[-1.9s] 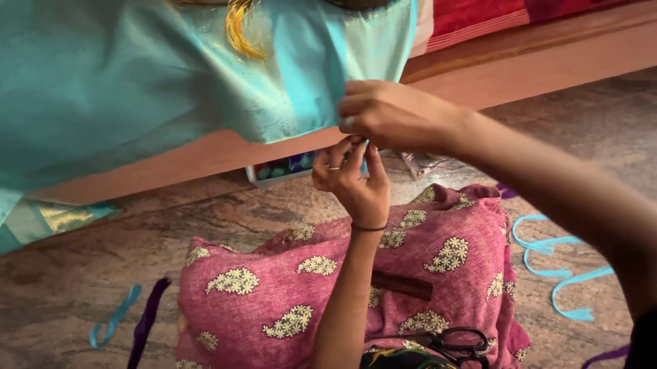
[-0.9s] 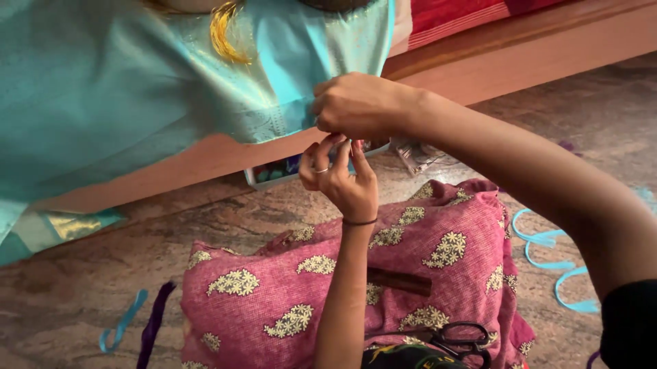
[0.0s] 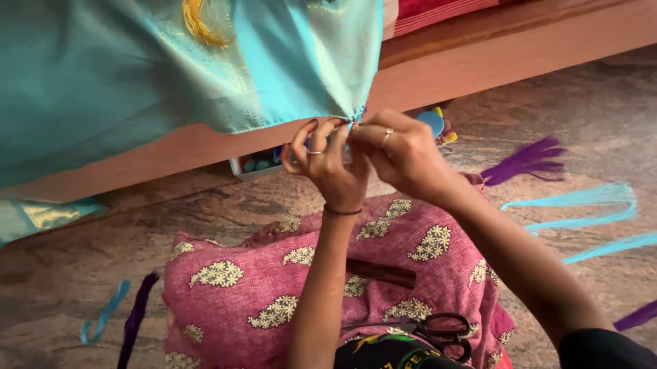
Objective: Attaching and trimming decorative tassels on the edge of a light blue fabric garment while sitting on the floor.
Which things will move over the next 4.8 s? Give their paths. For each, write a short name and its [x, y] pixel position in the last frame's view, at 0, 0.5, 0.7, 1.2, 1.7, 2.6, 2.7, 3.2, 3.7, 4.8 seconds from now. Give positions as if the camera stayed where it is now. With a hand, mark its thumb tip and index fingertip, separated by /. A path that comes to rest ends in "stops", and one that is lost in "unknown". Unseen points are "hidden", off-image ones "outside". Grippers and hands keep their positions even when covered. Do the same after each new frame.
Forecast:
light blue silk saree: [185, 67] [179, 69] [182, 69] [189, 72] [189, 71] [194, 73] [192, 74] [192, 76] [195, 76] [196, 82]
thin gold thread: hidden [364, 125] [364, 120] hidden hidden hidden hidden hidden [346, 123] [345, 123]
left hand: [357, 130]/[350, 127] [357, 125]/[354, 127] [359, 126]/[354, 121] [359, 128]/[356, 130] [361, 124]/[355, 113] [347, 124]/[343, 120] [351, 125]/[348, 123] [349, 131]/[342, 130] [343, 120]/[343, 123] [334, 116]/[329, 122]
right hand: [364, 142]/[358, 132] [382, 129]/[376, 120] [374, 122]/[372, 121] [370, 123]/[365, 122] [365, 118]/[363, 115] [370, 128]/[371, 128] [367, 133]/[366, 135] [358, 134]/[360, 122] [369, 132]/[371, 132] [371, 130]/[373, 126]

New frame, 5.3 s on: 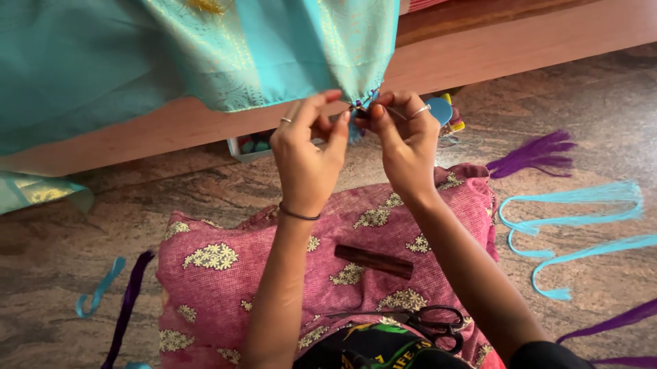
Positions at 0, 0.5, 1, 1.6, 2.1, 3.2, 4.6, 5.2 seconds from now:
short purple and blue thread bundle: [357, 123] [359, 129] [360, 136] [355, 128] [350, 120] [365, 116] hidden [354, 127]
left hand: [348, 113]/[336, 97] [360, 107]/[356, 106] [352, 108]/[345, 105] [347, 100]/[339, 97] [333, 104]/[331, 107] [328, 99]/[320, 111] [366, 112]/[360, 102] [351, 104]/[344, 106]
right hand: [378, 107]/[379, 105] [371, 116]/[375, 113] [368, 109]/[380, 90] [364, 102]/[359, 95] [363, 109]/[370, 97] [385, 93]/[386, 97] [380, 105]/[381, 103] [362, 113]/[369, 100]

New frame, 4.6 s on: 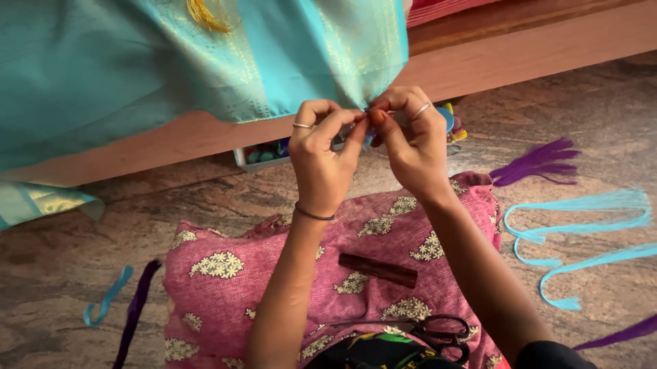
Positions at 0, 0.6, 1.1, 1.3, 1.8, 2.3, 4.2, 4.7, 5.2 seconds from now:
light blue silk saree: [192, 59] [199, 61] [204, 61] [202, 64] [202, 67] [201, 67] hidden hidden [151, 13]
thin gold thread: hidden hidden hidden [353, 116] [356, 119] [347, 115] hidden hidden [298, 90]
left hand: [363, 121]/[357, 112] [348, 114]/[342, 116] [355, 119]/[348, 114] [349, 118]/[345, 118] [345, 117]/[337, 120] [334, 117]/[330, 119] unknown
right hand: [377, 114]/[378, 112] [360, 122]/[366, 110] [366, 116]/[364, 106] [373, 123]/[369, 113] [380, 124]/[378, 122] [375, 110]/[376, 105] unknown

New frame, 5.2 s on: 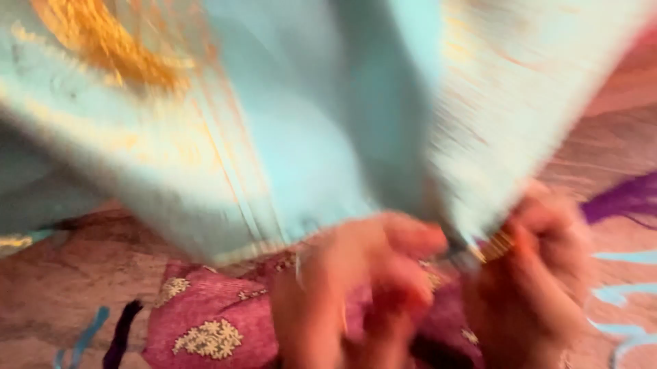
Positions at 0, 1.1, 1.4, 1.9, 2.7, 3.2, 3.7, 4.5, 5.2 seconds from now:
light blue silk saree: [246, 123] [213, 120] [274, 134] [306, 154] [327, 198] [316, 196] [320, 184] [325, 163] [319, 174]
short purple and blue thread bundle: hidden [530, 188] [547, 213] [548, 232] hidden hidden hidden [539, 226] [538, 257]
thin gold thread: [495, 246] [535, 209] [546, 199] [535, 223] [533, 235] [527, 256] [527, 259] hidden hidden
left hand: [401, 267]/[409, 255] [504, 175]/[514, 188] [527, 202]/[539, 220] [522, 232]/[531, 246] [512, 240]/[514, 247] [515, 246]/[524, 255] [515, 237]/[522, 250] [527, 198]/[529, 191] [542, 235]/[562, 230]
right hand: [506, 238]/[506, 246] [558, 207]/[555, 181] [549, 214]/[522, 210] outside outside outside outside outside outside

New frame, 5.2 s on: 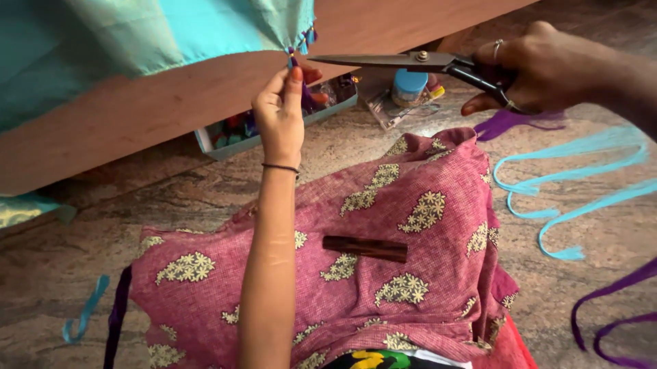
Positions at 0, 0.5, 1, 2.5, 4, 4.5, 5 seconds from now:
light blue silk saree: [123, 39] [123, 41] [127, 40] [116, 49] [116, 49] [17, 23] [0, 15]
large black-handled scissors: [431, 62] [406, 54] [399, 54] [426, 308] [410, 310] stops
short purple and blue thread bundle: [303, 88] [303, 89] [304, 85] [293, 114] [198, 322] stops
left hand: [298, 69]/[314, 70] [295, 69]/[314, 67] [299, 73]/[314, 70] [277, 94]/[291, 92] [275, 98]/[268, 88] [247, 28]/[253, 29] [247, 49]/[251, 45]
right hand: [467, 118]/[492, 87] [446, 109]/[458, 63] [435, 104]/[456, 70] [462, 331]/[463, 304] [299, 284]/[279, 289] [292, 247]/[297, 254] [279, 14]/[267, 3]

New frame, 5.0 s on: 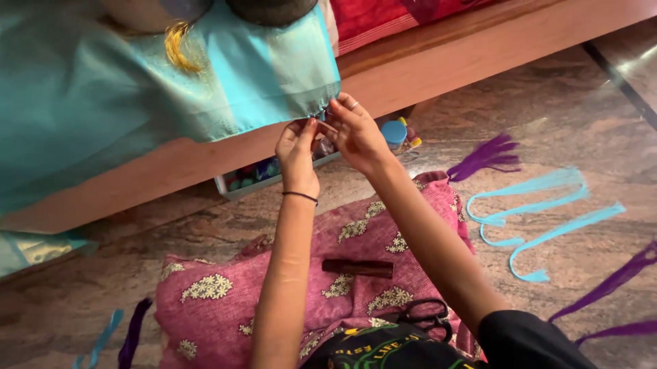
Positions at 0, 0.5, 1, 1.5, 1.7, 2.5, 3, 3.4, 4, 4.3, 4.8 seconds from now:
light blue silk saree: [159, 94] [173, 95] [180, 91] [184, 91] stops
left hand: [312, 119]/[313, 116] [319, 122]/[322, 118] [320, 121]/[323, 118] [324, 120]/[328, 115] [324, 119]/[328, 114] [291, 116]/[319, 101] [308, 117]/[320, 106] [324, 121]/[326, 112] [309, 116]/[316, 109] [318, 113]/[324, 111] [319, 115]/[325, 113]
right hand: [337, 103]/[328, 95] [340, 107]/[341, 108] [346, 101]/[346, 103] [345, 106]/[346, 101] [345, 109]/[348, 99] [360, 102]/[353, 91] [364, 92]/[360, 91] [364, 91]/[359, 91] [365, 93]/[358, 93] [365, 93]/[362, 95] [366, 95]/[364, 97]

